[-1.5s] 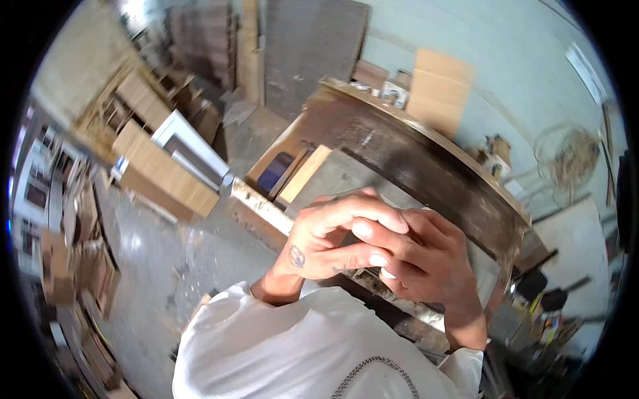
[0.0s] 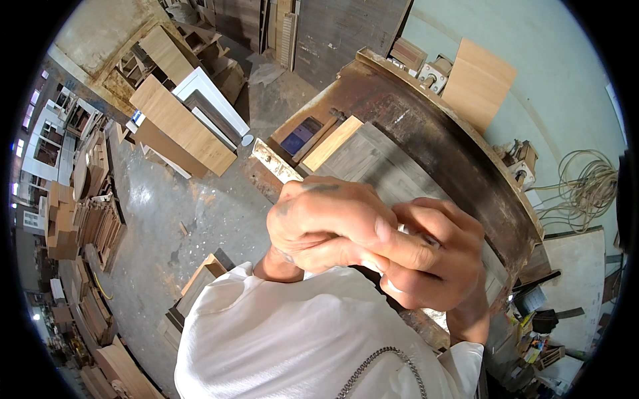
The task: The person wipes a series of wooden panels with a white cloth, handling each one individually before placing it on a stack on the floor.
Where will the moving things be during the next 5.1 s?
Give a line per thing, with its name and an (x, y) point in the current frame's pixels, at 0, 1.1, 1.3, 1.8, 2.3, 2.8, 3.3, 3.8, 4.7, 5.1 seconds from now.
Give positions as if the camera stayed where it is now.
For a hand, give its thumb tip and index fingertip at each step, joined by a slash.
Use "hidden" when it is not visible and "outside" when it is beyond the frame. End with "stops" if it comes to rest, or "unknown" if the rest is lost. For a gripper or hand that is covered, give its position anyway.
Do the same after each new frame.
white cloth: (399, 261) (381, 280) (414, 225) (434, 217) (435, 220) (439, 223) (450, 222) (465, 306) outside (505, 398)
left hand: (371, 267)/(378, 225) (356, 261)/(382, 222) (363, 230)/(389, 213) (376, 220)/(393, 208) (374, 232)/(384, 213) (381, 243)/(391, 217) (377, 236)/(390, 206) (451, 295)/(456, 290) (493, 394)/outside outside
right hand: (385, 254)/(389, 256) (385, 252)/(374, 251) (388, 246)/(394, 240) (403, 237)/(401, 223) (405, 234)/(377, 224) (407, 236)/(384, 227) (399, 241)/(386, 223) (433, 315)/(439, 307) outside outside

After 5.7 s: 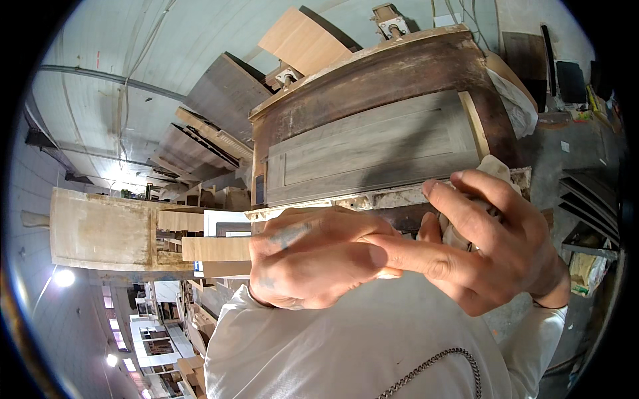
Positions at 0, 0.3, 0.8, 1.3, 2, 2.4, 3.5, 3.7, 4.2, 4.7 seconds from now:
white cloth: (477, 199) (477, 195) (477, 168) (493, 146) (508, 260) (537, 299) (377, 109) (378, 100) (440, 76) (440, 75)
grey wooden door panel: hidden hidden hidden hidden hidden (498, 258) (327, 99) (334, 88) (345, 111) (368, 128)
left hand: (387, 248)/(382, 244) (376, 240)/(382, 251) (380, 222)/(377, 220) (374, 223)/(364, 208) (373, 170)/(373, 172) (435, 248)/(450, 221) (327, 109)/(340, 111) (313, 108)/(332, 122) (299, 116)/(281, 124) unknown
right hand: (440, 222)/(423, 229) (438, 222)/(425, 227) (436, 199)/(437, 203) (448, 186)/(436, 184) (520, 256)/(517, 245) (543, 295)/(548, 287) (381, 90)/(378, 98) (374, 86)/(372, 98) (433, 72)/(448, 62) (434, 68)/(447, 61)

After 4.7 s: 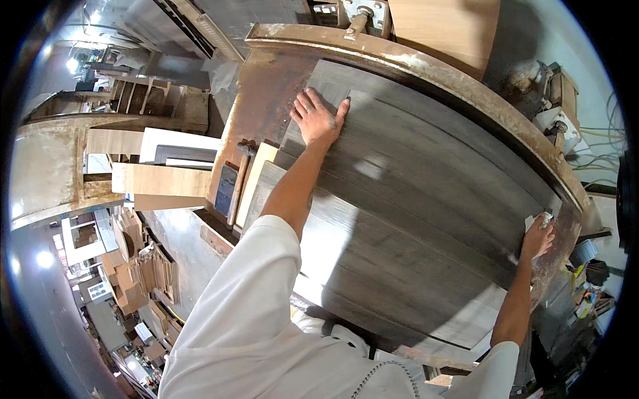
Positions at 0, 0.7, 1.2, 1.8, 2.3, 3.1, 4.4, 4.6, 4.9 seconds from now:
white cloth: (537, 221) (541, 226) (537, 218) (535, 220) (539, 211) (506, 359) (496, 362) (495, 337) (525, 304)
grey wooden door panel: (419, 170) (435, 172) (457, 179) (451, 180) (428, 168) (384, 296) (435, 310) (443, 320) (444, 317)
right hand: (542, 215)/(554, 220) (540, 223)/(549, 228) (541, 216)/(553, 222) (542, 216)/(553, 221) (548, 197)/(548, 201) (521, 350)/(528, 349) (514, 369)/(515, 365) (480, 339)/(495, 336) (515, 316)/(523, 309)

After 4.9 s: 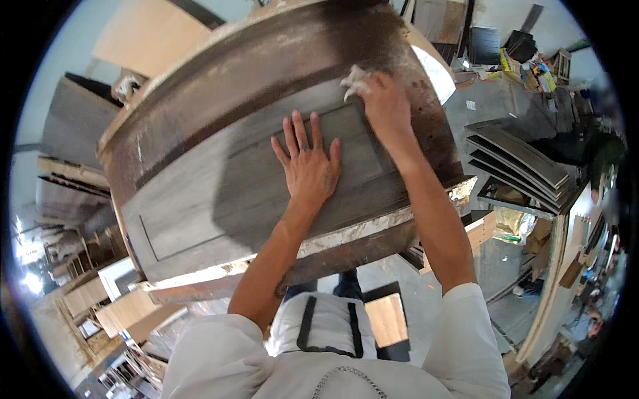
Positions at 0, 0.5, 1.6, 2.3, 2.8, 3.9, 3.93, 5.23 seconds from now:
white cloth: (356, 82) (359, 108) (354, 100) (466, 168) (514, 211) hidden hidden (273, 89)
grey wooden door panel: (268, 180) (262, 179) (265, 187) (253, 177) (223, 200) (232, 201) stops
grey wooden door panel: hidden hidden hidden hidden hidden (496, 314) (504, 328) (186, 104)
right hand: (370, 102)/(367, 88) (366, 116)/(371, 107) (360, 106)/(363, 99) (382, 83)/(393, 82) (518, 200)/(513, 200) (518, 320)/(517, 309) (527, 333)/(529, 317) (268, 57)/(273, 72)

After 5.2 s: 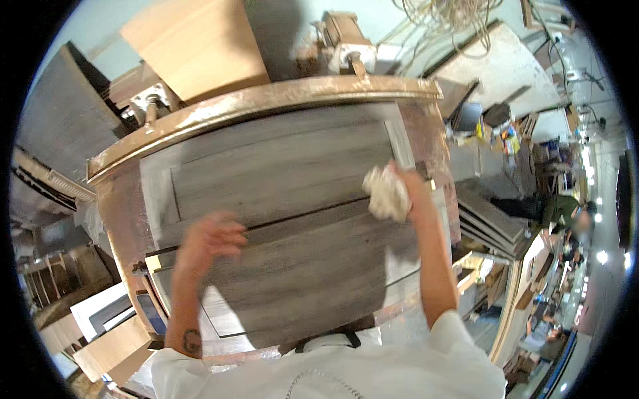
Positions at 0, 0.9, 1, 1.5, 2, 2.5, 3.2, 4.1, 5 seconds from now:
white cloth: (386, 193) (403, 131) (405, 131) (403, 132) (399, 131) (405, 138) (407, 131) (489, 180) (333, 221)
grey wooden door panel: (280, 170) (261, 181) (264, 179) (261, 178) (284, 173) (287, 173) (267, 180) (232, 224) (266, 287)
left hand: (212, 210)/(228, 213) (179, 183)/(149, 196) (180, 181)/(150, 195) (178, 182)/(147, 195) (176, 184)/(145, 194) (177, 182)/(146, 192) (177, 183)/(148, 196) (70, 287)/(80, 266) (156, 273)/(158, 276)
right hand: (392, 164)/(382, 172) (394, 132)/(412, 132) (396, 133)/(414, 133) (394, 132)/(412, 133) (392, 133)/(409, 133) (391, 133)/(412, 125) (396, 132)/(409, 123) (500, 164)/(500, 155) (327, 208)/(334, 190)

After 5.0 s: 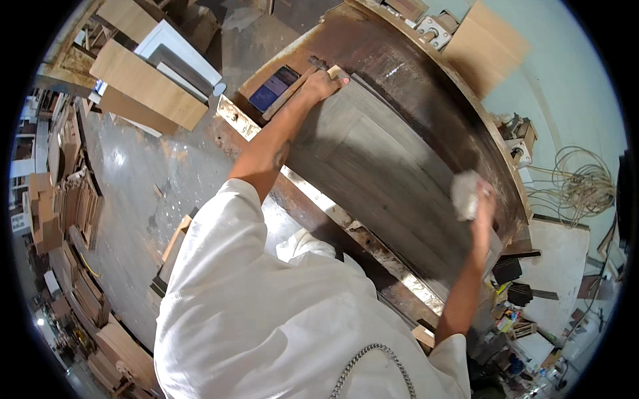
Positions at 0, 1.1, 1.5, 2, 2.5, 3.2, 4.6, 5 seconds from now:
white cloth: (465, 195) (323, 131) (324, 134) (497, 263) (481, 262) (471, 317) (394, 165) (348, 150)
grey wooden door panel: (384, 180) (387, 174) (395, 181) (405, 190) (415, 218) (434, 215) (401, 186) (391, 177)
left hand: (348, 79)/(328, 82) (353, 78)/(335, 88) (353, 79)/(337, 87) (336, 77)/(320, 78) (337, 71)/(319, 79) (254, 54)/(270, 55) (307, 109)/(299, 120) (309, 109)/(305, 124)
right hand: (478, 183)/(481, 184) (305, 167)/(299, 153) (307, 170)/(301, 154) (499, 263)/(497, 261) (489, 266)/(487, 264) (483, 306)/(487, 296) (397, 171)/(416, 156) (331, 161)/(328, 147)

